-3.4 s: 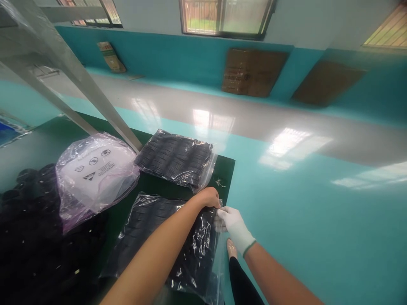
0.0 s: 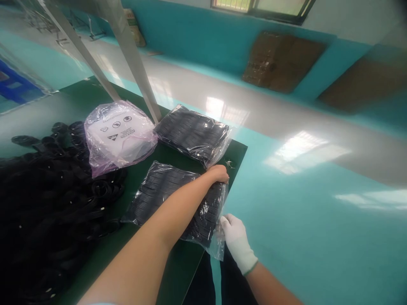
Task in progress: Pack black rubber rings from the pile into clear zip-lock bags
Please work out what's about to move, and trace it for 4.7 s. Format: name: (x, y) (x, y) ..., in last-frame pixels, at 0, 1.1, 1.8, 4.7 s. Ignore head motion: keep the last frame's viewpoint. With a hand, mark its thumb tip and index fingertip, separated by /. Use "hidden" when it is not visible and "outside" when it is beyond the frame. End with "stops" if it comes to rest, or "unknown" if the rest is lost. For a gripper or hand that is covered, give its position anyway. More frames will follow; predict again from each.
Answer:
right hand: (223, 218)/(226, 227) (218, 231)/(217, 234) (218, 256)/(217, 265) (215, 252)/(216, 254)

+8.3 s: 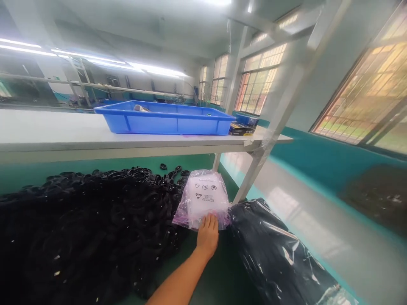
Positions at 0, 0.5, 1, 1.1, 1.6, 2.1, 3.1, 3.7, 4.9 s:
clear empty zip-lock bag: (207, 202) (210, 245) outside outside outside outside outside outside outside
left hand: (214, 231)/(217, 222) outside outside outside outside outside outside outside unknown

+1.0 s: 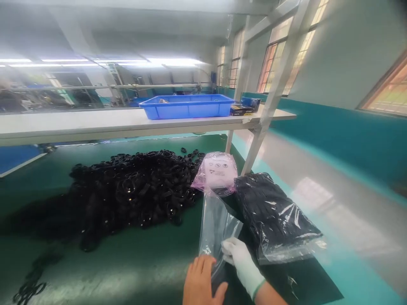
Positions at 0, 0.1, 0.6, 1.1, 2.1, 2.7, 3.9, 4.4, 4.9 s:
clear empty zip-lock bag: (218, 229) (216, 230) (219, 241) (212, 247) (219, 257) (220, 255) (218, 258) (223, 260) (232, 270)
left hand: (216, 282)/(215, 265) (221, 277)/(219, 261) (221, 271)/(223, 271) (224, 278)/(226, 278) (231, 286)/(233, 287) (229, 285)/(231, 287) (238, 295)/(235, 303) (241, 278)/(241, 279) (255, 261)/(253, 263)
right hand: (221, 242)/(226, 246) (220, 246)/(222, 251) (229, 264)/(228, 265) (228, 270)/(229, 274) (231, 280)/(237, 289) (240, 292)/(238, 294) unknown

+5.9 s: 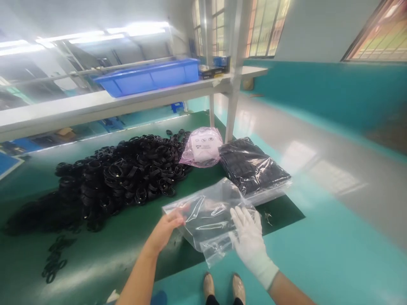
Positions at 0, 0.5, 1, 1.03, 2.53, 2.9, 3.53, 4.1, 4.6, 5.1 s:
clear empty zip-lock bag: (210, 219) (212, 228) (208, 220) (208, 222) hidden (216, 211) (217, 214) (215, 203) (210, 206) (210, 206)
small bunch of black rubber rings: hidden hidden hidden hidden (193, 190) (194, 219) (217, 191) stops
left hand: (183, 224)/(183, 231) (192, 221)/(197, 216) (179, 203)/(185, 205) (179, 198)/(184, 202) (187, 188)/(190, 184) (184, 220)/(192, 213) (206, 175)/(205, 172) (204, 173)/(200, 173) (163, 204)/(162, 201) (102, 181)/(113, 178)
right hand: (235, 233)/(232, 212) (235, 239)/(222, 239) (227, 249)/(225, 255) (225, 251)/(223, 257) unknown

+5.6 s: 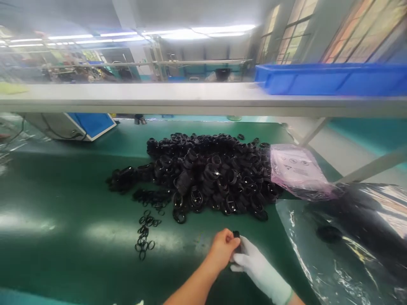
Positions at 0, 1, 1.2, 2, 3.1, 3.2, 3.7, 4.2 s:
stack of black rubber rings: (236, 241) (236, 256) (233, 254) (225, 246) (225, 246) (224, 243) (219, 247) (220, 247)
left hand: (233, 236)/(232, 241) (170, 209)/(177, 204) (177, 208)/(179, 208) (225, 241)/(220, 245) (188, 192)/(191, 188) (194, 205)/(193, 203) (216, 242)/(208, 247) (217, 243)/(212, 248)
right hand: (235, 252)/(230, 237) (232, 266)/(232, 247) unknown

